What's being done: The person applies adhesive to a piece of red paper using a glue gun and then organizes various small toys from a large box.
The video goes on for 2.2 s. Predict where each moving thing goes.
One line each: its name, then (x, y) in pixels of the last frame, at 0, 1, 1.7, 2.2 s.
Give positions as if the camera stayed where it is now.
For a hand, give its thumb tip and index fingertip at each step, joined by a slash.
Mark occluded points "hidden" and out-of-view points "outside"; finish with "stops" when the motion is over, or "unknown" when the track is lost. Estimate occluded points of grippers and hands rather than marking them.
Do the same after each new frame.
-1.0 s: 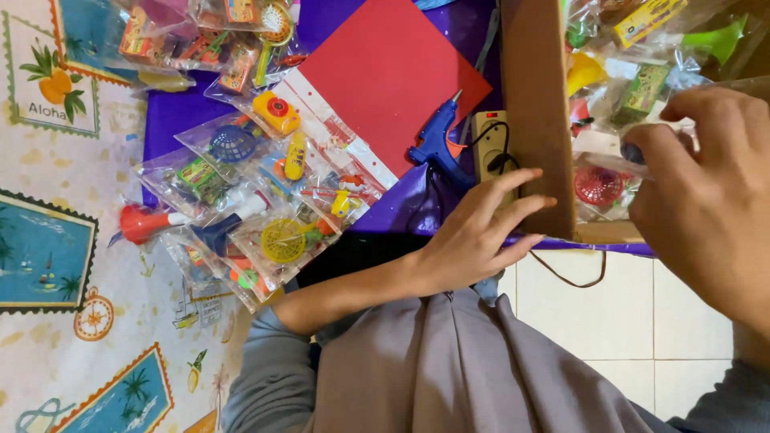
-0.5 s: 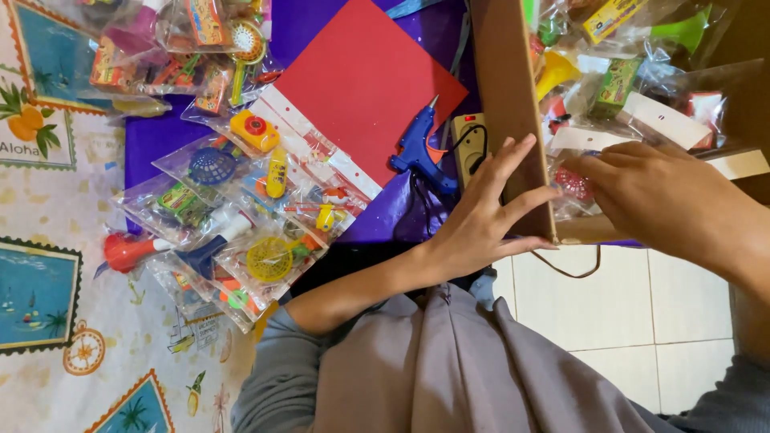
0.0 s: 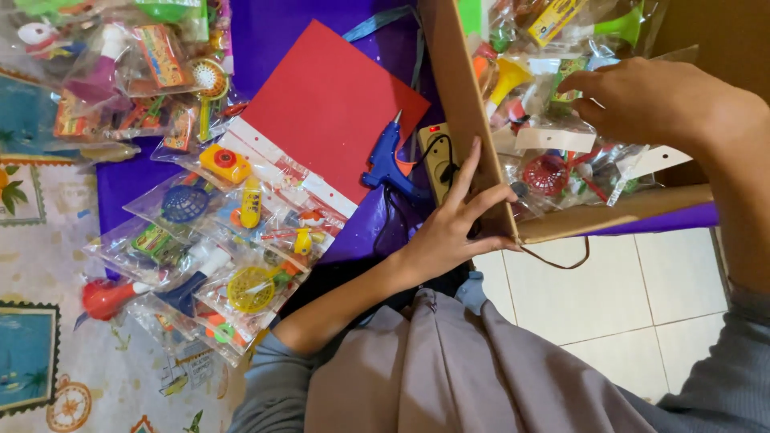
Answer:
clear bag with pink and yellow toy: hidden (525, 61) (541, 112) (589, 94)
left hand: (516, 246)/(516, 201) (504, 245)/(509, 189) (489, 226)/(477, 160) (537, 219)/(541, 172)
right hand: (576, 101)/(565, 89) (526, 65)/(550, 42) (529, 105)/(557, 96) (613, 67)/(608, 66)

